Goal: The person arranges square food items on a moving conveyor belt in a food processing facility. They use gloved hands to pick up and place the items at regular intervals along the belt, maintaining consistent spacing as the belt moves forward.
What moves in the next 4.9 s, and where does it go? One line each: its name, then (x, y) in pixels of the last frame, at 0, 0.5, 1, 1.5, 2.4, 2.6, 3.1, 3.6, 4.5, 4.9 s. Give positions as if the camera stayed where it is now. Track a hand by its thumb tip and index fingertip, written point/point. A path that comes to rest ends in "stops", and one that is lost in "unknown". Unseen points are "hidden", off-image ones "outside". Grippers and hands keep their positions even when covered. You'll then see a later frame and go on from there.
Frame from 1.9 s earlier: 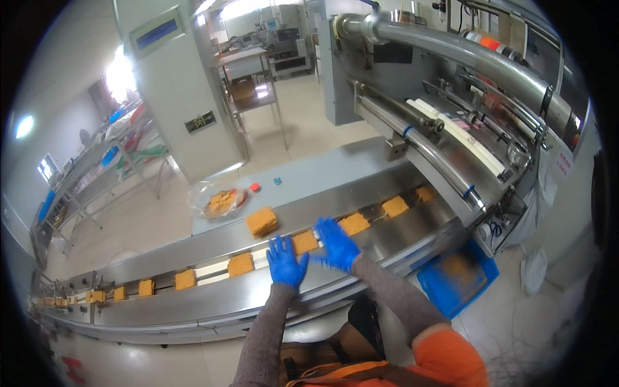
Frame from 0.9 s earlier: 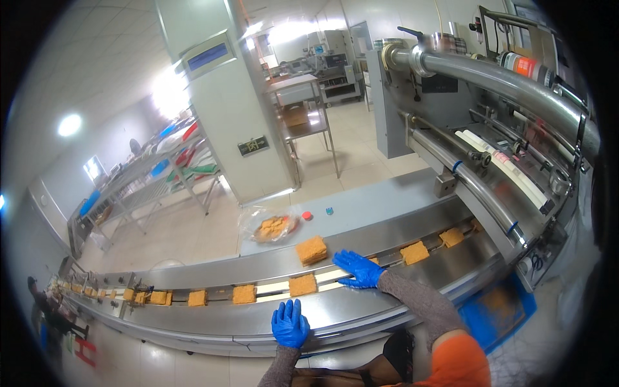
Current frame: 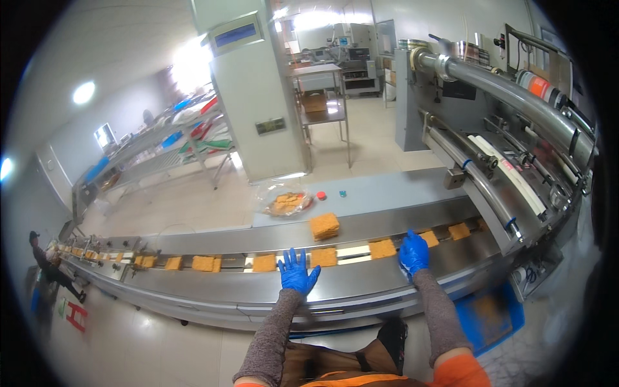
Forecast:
left hand: (319, 269)/(302, 250) (270, 264)/(246, 248) (301, 260)/(272, 248) (256, 270)/(250, 263) (252, 266)/(242, 258) (246, 267)/(231, 263) (252, 267)/(242, 258) (255, 270)/(247, 262) (248, 265)/(240, 260) (243, 265)/(231, 261)
right hand: (403, 246)/(407, 240) (403, 244)/(417, 230) (404, 247)/(412, 244) (404, 245)/(409, 237) (401, 244)/(407, 245) (397, 246)/(406, 246) (395, 246)/(402, 243) (397, 243)/(409, 236) (398, 245)/(406, 241) (394, 245)/(402, 247)

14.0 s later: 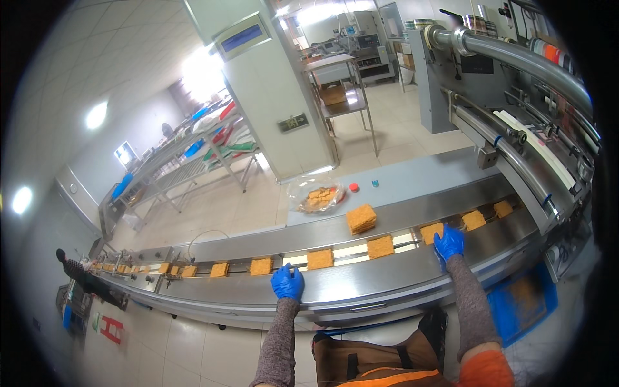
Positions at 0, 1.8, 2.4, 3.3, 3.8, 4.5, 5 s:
square golden cracker: hidden (287, 263) (287, 263) (287, 263) (433, 233) (469, 220) (489, 214)
right hand: (434, 235)/(445, 227) (437, 233)/(448, 222) (436, 234)/(448, 223) (435, 234)/(448, 221) (433, 237)/(447, 227) (455, 228)/(473, 213) (482, 218)/(492, 209)

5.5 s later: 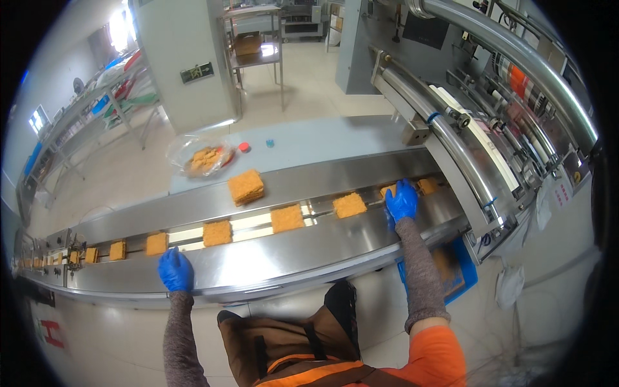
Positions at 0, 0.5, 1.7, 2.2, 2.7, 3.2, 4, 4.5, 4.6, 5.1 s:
square golden cracker: (391, 193) (416, 187) hidden hidden hidden hidden hidden hidden hidden hidden
right hand: (387, 190)/(397, 180) (370, 193)/(379, 186) (342, 205)/(351, 195) (343, 204)/(354, 199) (341, 203)/(352, 199) (346, 201)/(364, 189) (345, 201)/(367, 186) (342, 204)/(357, 193) stops

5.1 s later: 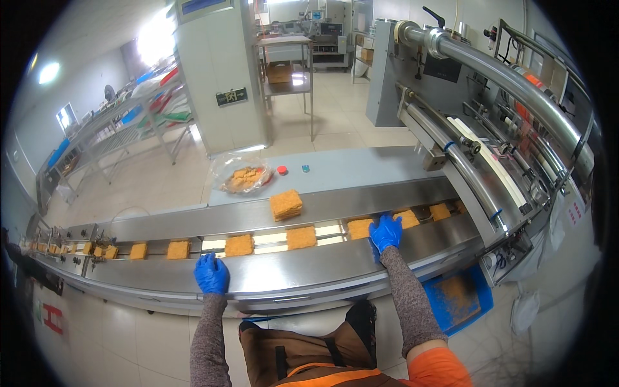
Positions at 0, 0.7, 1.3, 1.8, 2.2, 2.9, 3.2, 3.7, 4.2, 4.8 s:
square golden cracker: (301, 237) (301, 237) (394, 220) (430, 214) (430, 214) hidden hidden hidden hidden hidden
right hand: (372, 225)/(385, 215) (386, 222)/(405, 210) (387, 221)/(403, 212) (386, 220)/(395, 217) (387, 220)/(405, 211) (386, 221)/(404, 212) (386, 220)/(404, 212) (386, 221)/(404, 211) (383, 223)/(398, 215) (384, 220)/(398, 215)

